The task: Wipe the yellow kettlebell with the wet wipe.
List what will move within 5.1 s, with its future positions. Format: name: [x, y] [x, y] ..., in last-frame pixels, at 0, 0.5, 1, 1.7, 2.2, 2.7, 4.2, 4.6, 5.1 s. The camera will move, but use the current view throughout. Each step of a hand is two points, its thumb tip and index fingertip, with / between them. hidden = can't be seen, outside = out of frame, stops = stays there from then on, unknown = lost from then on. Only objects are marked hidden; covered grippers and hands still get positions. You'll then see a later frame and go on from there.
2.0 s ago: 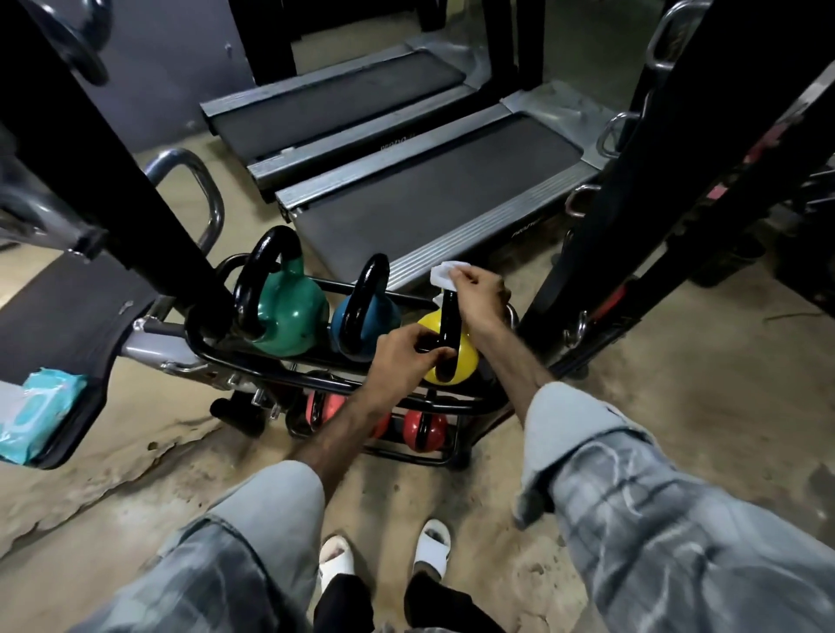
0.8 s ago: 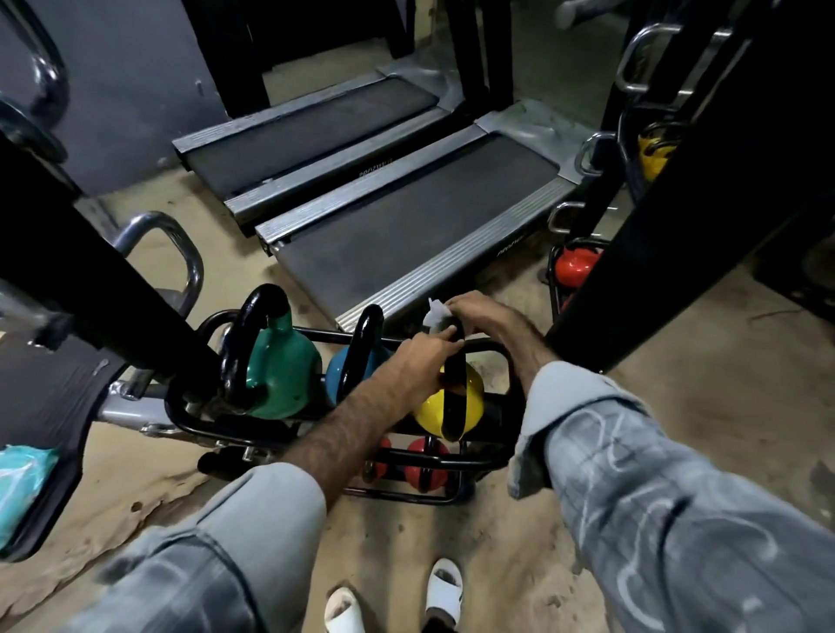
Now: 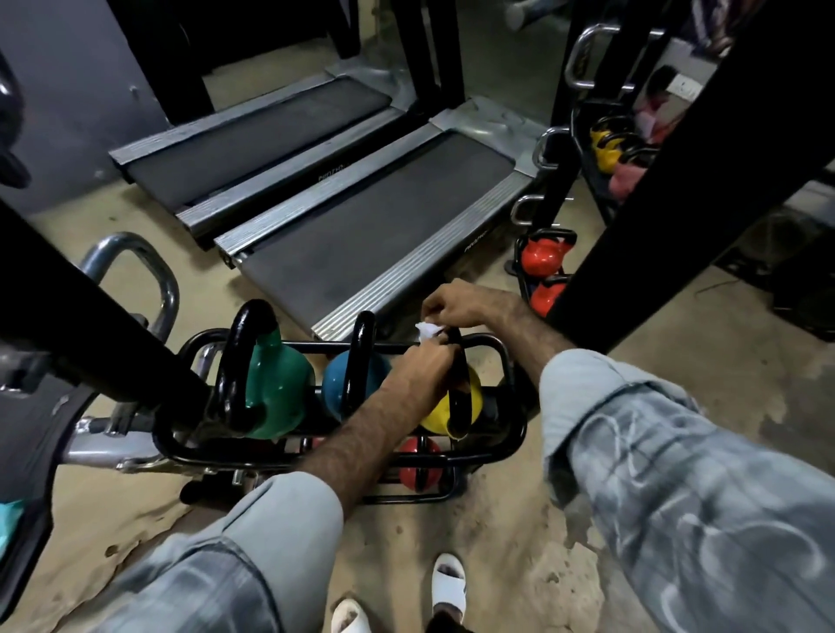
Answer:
white wet wipe: [428, 332] [466, 328] [463, 336] [469, 339] [440, 315] [441, 311] [454, 349] [424, 465] [327, 551]
left hand: [455, 380]/[456, 360] [464, 385]/[466, 342] [463, 386]/[461, 340] [442, 350]/[444, 342] [435, 314]/[436, 309] [438, 318]/[435, 316] [452, 372]/[449, 364] [420, 505]/[416, 483] [257, 588]/[264, 572]
right hand: [427, 318]/[421, 321] [456, 330]/[454, 339] [449, 339]/[444, 345] [459, 341]/[452, 343] [453, 352]/[457, 335] [453, 369]/[459, 335] [469, 415]/[470, 388] [426, 485]/[425, 468] [330, 558]/[326, 545]

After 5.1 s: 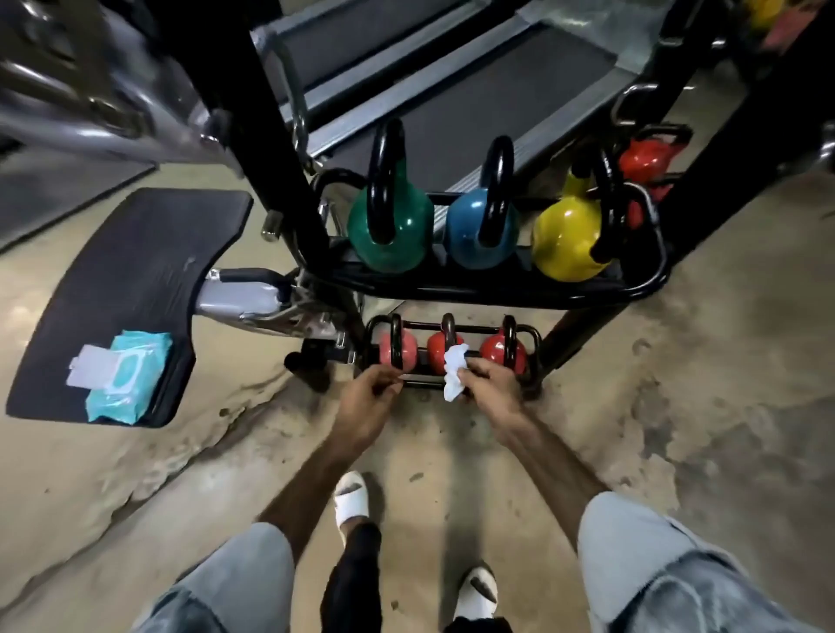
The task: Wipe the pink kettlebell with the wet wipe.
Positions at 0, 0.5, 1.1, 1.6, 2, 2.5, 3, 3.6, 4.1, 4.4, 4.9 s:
white wet wipe: [454, 371] [405, 349] [393, 364] [393, 369] [389, 349] [388, 370] [393, 354] [393, 323] [393, 311] [392, 313] [387, 323]
left hand: [397, 386]/[401, 376] [384, 347]/[393, 338] [383, 341]/[393, 331] [390, 338]/[394, 329] [387, 336]/[393, 328] [384, 335]/[393, 328] [386, 339]/[390, 331] [397, 351]/[395, 340] [398, 350]/[394, 337] [397, 349]/[396, 335] [391, 347]/[396, 339]
right hand: [457, 376]/[452, 366] [409, 350]/[407, 346] [403, 369]/[399, 365] [400, 372]/[395, 369] [392, 353]/[392, 350] [390, 369]/[394, 366] [397, 361]/[397, 355] [398, 329]/[397, 326] [398, 316]/[396, 313] [399, 316]/[396, 314] [384, 319]/[385, 309]

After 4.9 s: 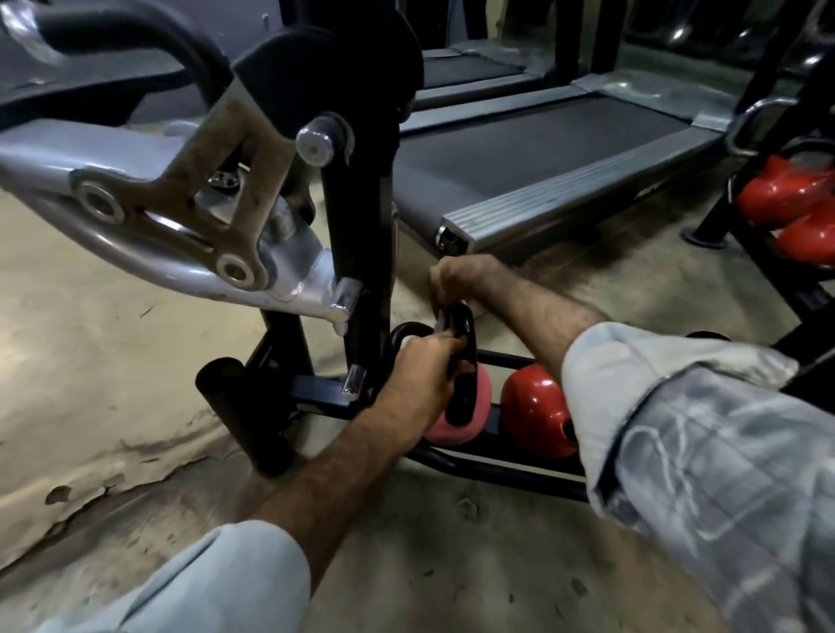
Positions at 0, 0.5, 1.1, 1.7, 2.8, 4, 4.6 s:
white wet wipe: [443, 314] [434, 330] [442, 306] [461, 305] [458, 427] [481, 397] [589, 394]
left hand: [456, 356]/[468, 339] [465, 359]/[437, 344] [448, 316]/[454, 308] [466, 296]/[458, 308] [463, 410]/[450, 418] [460, 401]/[469, 360] [478, 377]/[497, 363]
right hand: [434, 309]/[436, 295] [453, 301]/[453, 297] [456, 335]/[462, 311] [471, 343]/[471, 320] [472, 447]/[466, 406] [475, 387]/[474, 387] [590, 384]/[593, 374]

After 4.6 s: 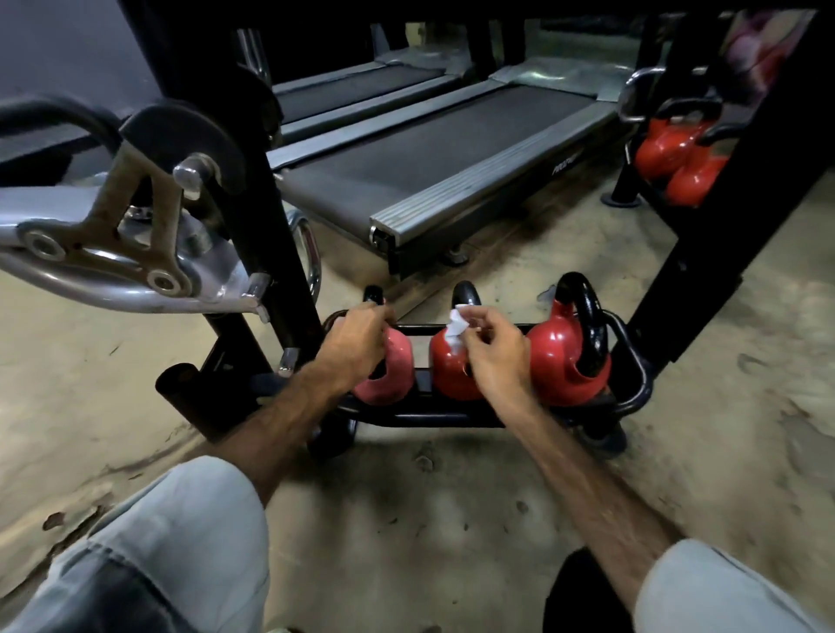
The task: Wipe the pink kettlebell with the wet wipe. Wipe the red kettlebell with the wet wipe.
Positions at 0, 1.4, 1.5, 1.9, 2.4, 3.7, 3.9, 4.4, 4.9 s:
white wet wipe: [455, 329] [490, 364] [488, 355] [475, 330] [465, 361] [487, 291] [490, 306] [485, 280] [496, 287]
left hand: [377, 334]/[394, 321] [469, 310]/[482, 298] [468, 309]/[482, 298] [477, 304]/[479, 301] [458, 361]/[459, 352] [486, 302]/[480, 298] [491, 320]/[484, 316] [484, 294]/[478, 294] [487, 288]/[480, 281]
right hand: [455, 321]/[456, 314] [485, 379]/[487, 384] [486, 365]/[487, 373] [471, 346]/[479, 326] [489, 379]/[493, 339] [489, 369]/[485, 333] [480, 359]/[481, 337] [477, 364]/[477, 342] [497, 342]/[497, 324]

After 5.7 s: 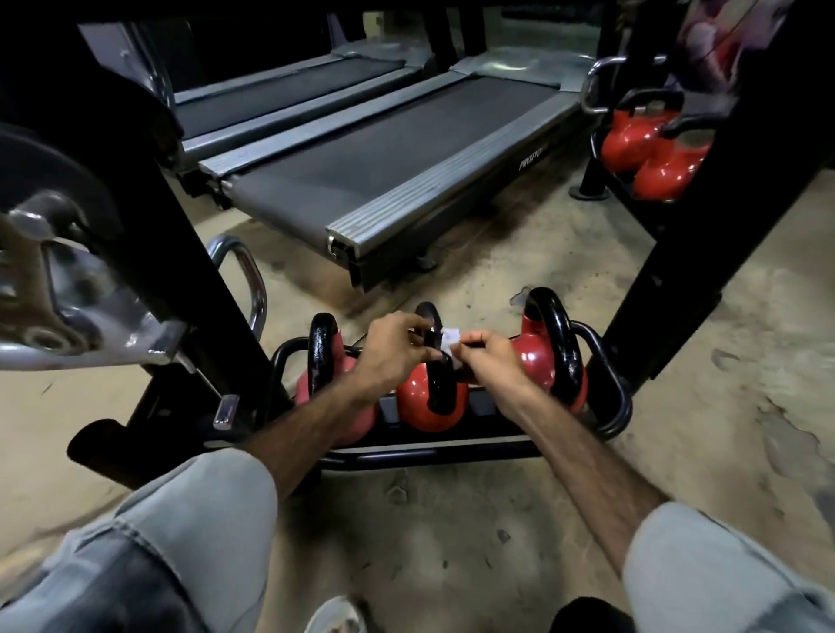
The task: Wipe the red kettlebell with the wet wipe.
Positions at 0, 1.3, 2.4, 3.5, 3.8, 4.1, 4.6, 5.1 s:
white wet wipe: [450, 343] [398, 322] [442, 303] [403, 308] [410, 318] [413, 326] [415, 310] [416, 327]
left hand: [443, 356]/[432, 325] [427, 364]/[431, 341] [441, 348]/[429, 311] [397, 306]/[402, 300] [417, 320]/[430, 315] [420, 333]/[420, 327] [416, 324]/[421, 309] [423, 326]/[425, 329]
right hand: [444, 350]/[448, 350] [410, 322]/[408, 319] [441, 326]/[437, 320] [423, 309]/[421, 293] [423, 310]/[429, 300] [424, 310]/[430, 300] [422, 310]/[431, 308] [425, 311]/[432, 309]

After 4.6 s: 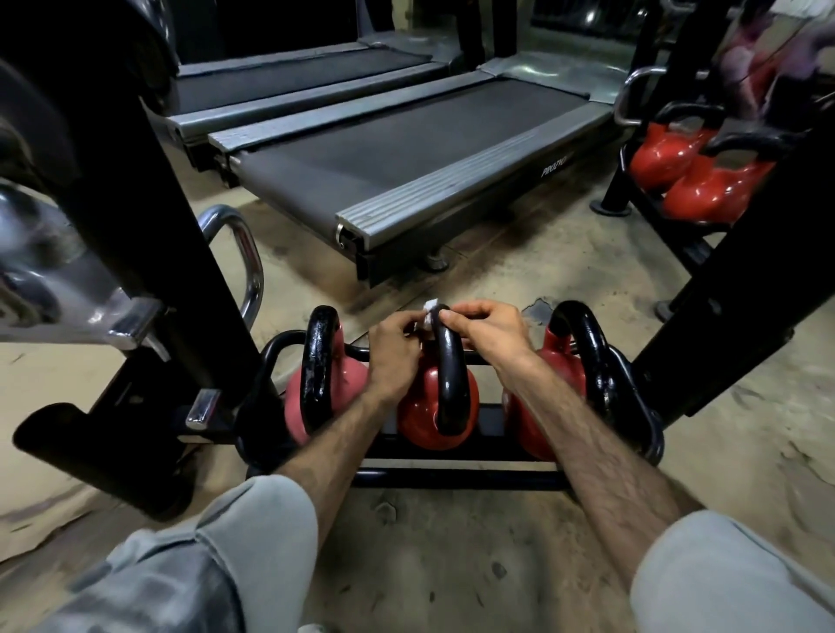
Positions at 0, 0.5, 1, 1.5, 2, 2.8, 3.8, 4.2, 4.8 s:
white wet wipe: [429, 312] [428, 332] [423, 325] [430, 359] [424, 352] [629, 390] [608, 434] [594, 425] [584, 430]
left hand: [429, 329]/[436, 312] [437, 331]/[439, 335] [441, 326]/[435, 330] [440, 375]/[451, 362] [414, 366]/[426, 353] [605, 363]/[619, 358] [592, 358]/[597, 333] [592, 349]/[605, 335] [582, 335]/[606, 335]
right hand: [438, 314]/[448, 312] [441, 315]/[449, 314] [441, 314]/[449, 312] [442, 310]/[451, 312] [457, 323]/[457, 315] [637, 394]/[626, 387] [613, 420]/[614, 417] [598, 412]/[617, 410] [594, 419]/[584, 411]

